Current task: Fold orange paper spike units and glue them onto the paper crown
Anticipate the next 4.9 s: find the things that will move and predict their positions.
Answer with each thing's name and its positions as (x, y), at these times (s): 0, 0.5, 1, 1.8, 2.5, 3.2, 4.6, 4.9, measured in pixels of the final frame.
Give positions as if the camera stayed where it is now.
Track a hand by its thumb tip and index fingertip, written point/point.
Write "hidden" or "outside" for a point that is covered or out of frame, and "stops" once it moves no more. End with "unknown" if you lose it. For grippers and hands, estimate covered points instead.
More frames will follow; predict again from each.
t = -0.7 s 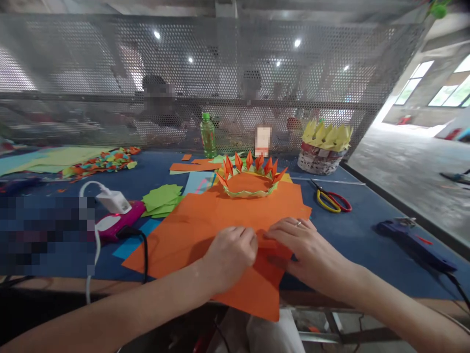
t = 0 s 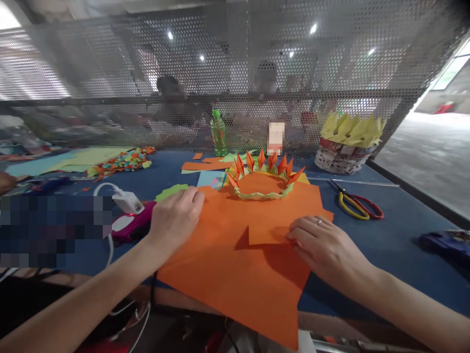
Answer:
small creased orange paper: (270, 234) (278, 250) (275, 260) (268, 254) (267, 254) (268, 254) (270, 255) (268, 251)
small flat orange paper: (189, 204) (202, 209) stops
left hand: (196, 203)/(198, 210) (263, 270)/(263, 245) (258, 262)/(266, 266) (252, 251)/(250, 260) (254, 248)/(249, 258) (255, 280)/(274, 271) (229, 280)/(253, 265) (228, 270)/(251, 264)
right hand: (299, 239)/(290, 244) (301, 247)/(296, 258) (286, 269)/(297, 277) (281, 257)/(300, 267) (283, 253)/(302, 266) (283, 258)/(296, 257) (300, 264)/(290, 244) (288, 251)/(279, 244)

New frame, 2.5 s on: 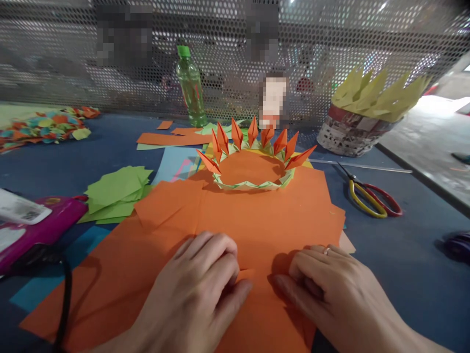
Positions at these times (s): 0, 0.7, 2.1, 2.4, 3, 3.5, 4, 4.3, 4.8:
small creased orange paper: (258, 279) (260, 278) (263, 282) (262, 284) (262, 284) (263, 308) (262, 291) (258, 292) (254, 280)
left hand: (240, 272)/(231, 291) (241, 345)/(270, 313) (196, 341)/(237, 305) (192, 334)/(234, 306) (176, 334)/(233, 307) outside/(252, 352) outside/(253, 336) outside/(253, 337) outside/(252, 340)
right hand: (280, 273)/(308, 294) (280, 277)/(298, 278) (303, 286)/(291, 260) (291, 280)/(278, 267) (276, 291)/(261, 267) (292, 294)/(272, 306) (301, 303)/(276, 308) (274, 323)/(275, 327) (266, 302)/(278, 316)

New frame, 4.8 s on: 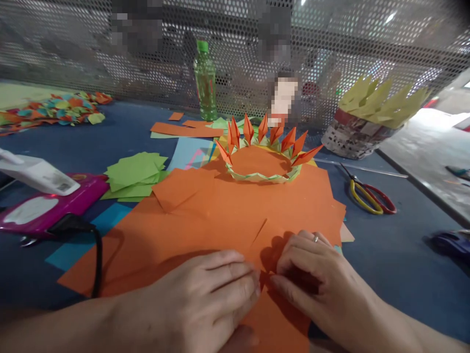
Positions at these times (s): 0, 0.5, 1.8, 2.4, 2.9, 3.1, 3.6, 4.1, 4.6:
small creased orange paper: (265, 255) (265, 254) (278, 251) (281, 267) (275, 252) (280, 257) (285, 252) stops
left hand: (267, 329)/(265, 301) (261, 316)/(263, 298) (272, 328)/(268, 300) (272, 300)/(266, 261) (271, 306)/(270, 279) (282, 299)/(273, 283) (282, 267)/(282, 282) (277, 263)/(279, 278) (272, 262)/(275, 277)
right hand: (273, 276)/(285, 286) (274, 274)/(285, 282) (315, 248)/(289, 232) (304, 278)/(298, 286) (300, 266)/(289, 269) (296, 275)/(294, 278) (319, 271)/(298, 281) (334, 271)/(309, 296) (332, 274)/(309, 294)

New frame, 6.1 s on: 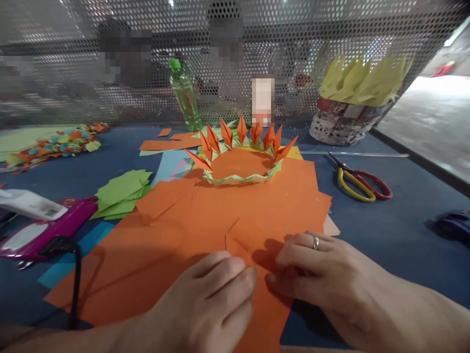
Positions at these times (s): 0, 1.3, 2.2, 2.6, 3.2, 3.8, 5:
small creased orange paper: (252, 253) (241, 266) (239, 264) (238, 265) (229, 260) (248, 248) (252, 237)
left hand: (241, 292)/(258, 303) (235, 258)/(244, 250) (239, 260)/(245, 251) (237, 260)/(244, 260) (222, 225)/(231, 236) (248, 320)/(262, 299) (241, 297)/(257, 283)
right hand: (294, 286)/(271, 294) (299, 254)/(238, 250) (276, 263)/(244, 242) (273, 266)/(245, 244) (283, 265)/(248, 242) (301, 261)/(256, 259) (274, 249)/(271, 251)

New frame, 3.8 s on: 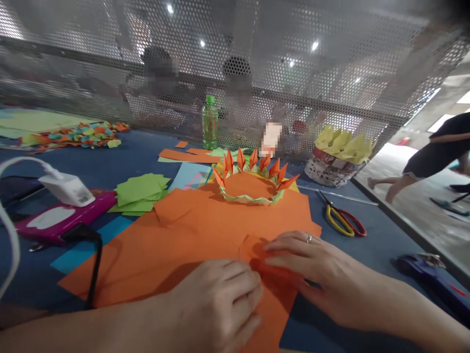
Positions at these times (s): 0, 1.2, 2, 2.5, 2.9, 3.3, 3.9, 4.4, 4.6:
small creased orange paper: (258, 257) (264, 248) (263, 261) (261, 259) (261, 259) (260, 258) (261, 258) (263, 256) (263, 255)
left hand: (262, 313)/(269, 301) (259, 291)/(267, 285) (261, 293)/(262, 293) (259, 286)/(261, 282) (256, 282)/(259, 284) (260, 284)/(262, 285) (267, 289)/(260, 287) (264, 293)/(261, 291) (266, 294)/(262, 290)
right hand: (299, 274)/(265, 268) (280, 260)/(275, 264) (274, 277)/(274, 287) (269, 270)/(279, 280) (268, 273)/(278, 280) (269, 273)/(278, 279) (266, 275)/(277, 275) (281, 272)/(279, 257) (287, 270)/(278, 245)

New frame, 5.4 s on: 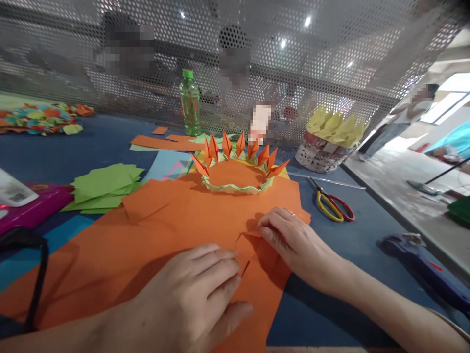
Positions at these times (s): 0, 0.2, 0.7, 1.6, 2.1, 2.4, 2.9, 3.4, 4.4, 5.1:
small creased orange paper: (253, 249) (252, 246) (247, 236) (243, 256) (246, 257) (248, 259) (248, 260) (248, 260) (248, 260) (240, 252)
left hand: (249, 291)/(248, 283) (246, 291)/(246, 281) (238, 286)/(248, 278) (217, 278)/(232, 290) (241, 268)/(245, 282) (238, 265)/(240, 277) (237, 264)/(236, 280) (238, 265)/(236, 279) (237, 265)/(239, 278) (252, 314)/(246, 296)
right hand: (264, 228)/(262, 235) (269, 238)/(266, 234) (276, 249)/(253, 233) (280, 279)/(251, 285) (282, 281)/(256, 294) (288, 279)/(261, 294) (284, 283)/(260, 295) (284, 283)/(259, 296) (280, 285)/(250, 294) (280, 279)/(249, 281)

